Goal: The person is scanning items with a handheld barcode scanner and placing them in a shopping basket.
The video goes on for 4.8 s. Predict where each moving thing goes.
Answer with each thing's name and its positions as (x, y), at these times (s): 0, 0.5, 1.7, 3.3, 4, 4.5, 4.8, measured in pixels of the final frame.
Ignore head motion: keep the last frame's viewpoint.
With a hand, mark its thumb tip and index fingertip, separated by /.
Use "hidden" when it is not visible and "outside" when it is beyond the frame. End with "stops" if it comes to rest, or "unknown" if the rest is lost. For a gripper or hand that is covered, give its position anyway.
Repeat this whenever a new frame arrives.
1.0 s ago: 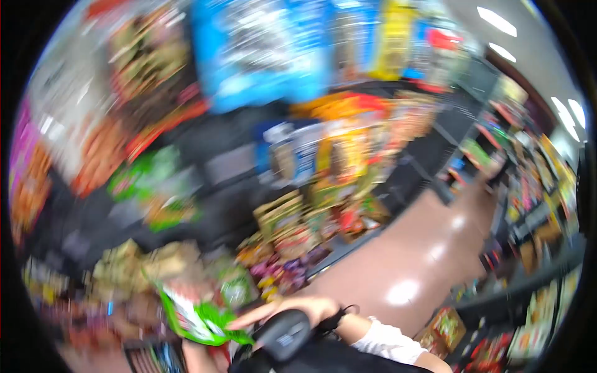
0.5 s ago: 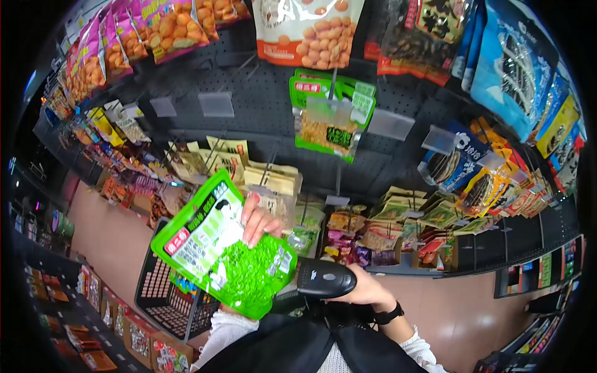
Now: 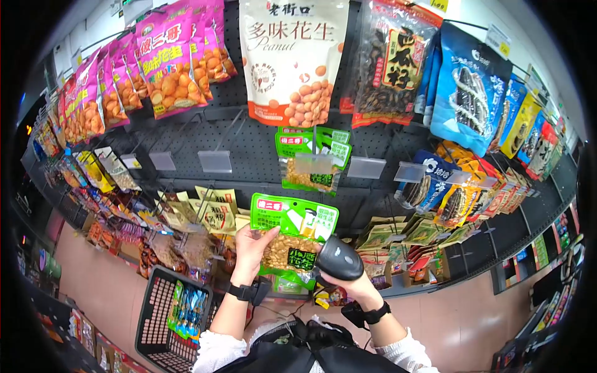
green peanut snack bag: (292, 235) (301, 198) (306, 194) (307, 177) stops
green peanut snack bag: (176, 306) (176, 306) (176, 306) hidden (187, 305) (180, 300) (175, 276)
black handheld barcode scanner: (339, 260) (342, 214) (374, 282) (225, 299) (213, 292) (225, 292) (202, 299)
left hand: (276, 230)/(273, 221) (290, 187)/(288, 181) (293, 181)/(289, 176) (185, 285)/(176, 282) (175, 306)/(163, 298) (158, 295)/(159, 292) (135, 281)/(139, 275)
right hand: (324, 281)/(325, 246) (322, 224)/(331, 203) (352, 286)/(368, 253) (223, 313)/(230, 293) (206, 304)/(210, 292) (215, 302)/(222, 291) (204, 311)/(200, 291)

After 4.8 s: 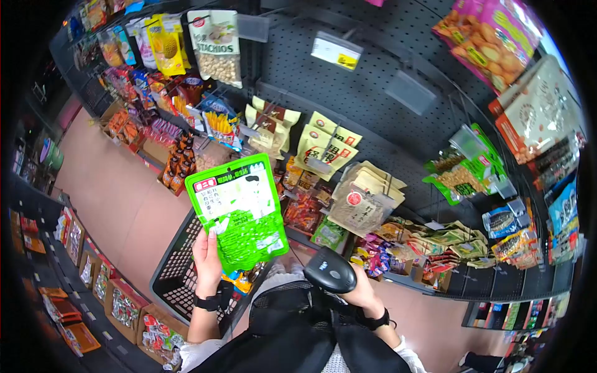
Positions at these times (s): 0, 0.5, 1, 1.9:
green peanut snack bag: (237, 213) (318, 202) (443, 262) (470, 206)
black handheld barcode scanner: (330, 271) (391, 311) (457, 305) (481, 236)
left hand: (213, 230)/(219, 218) (317, 256)/(313, 244) (438, 278)/(449, 272) (464, 204)/(458, 179)
right hand: (329, 286)/(328, 259) (380, 304)/(403, 253) (454, 308)/(453, 286) (473, 244)/(478, 223)

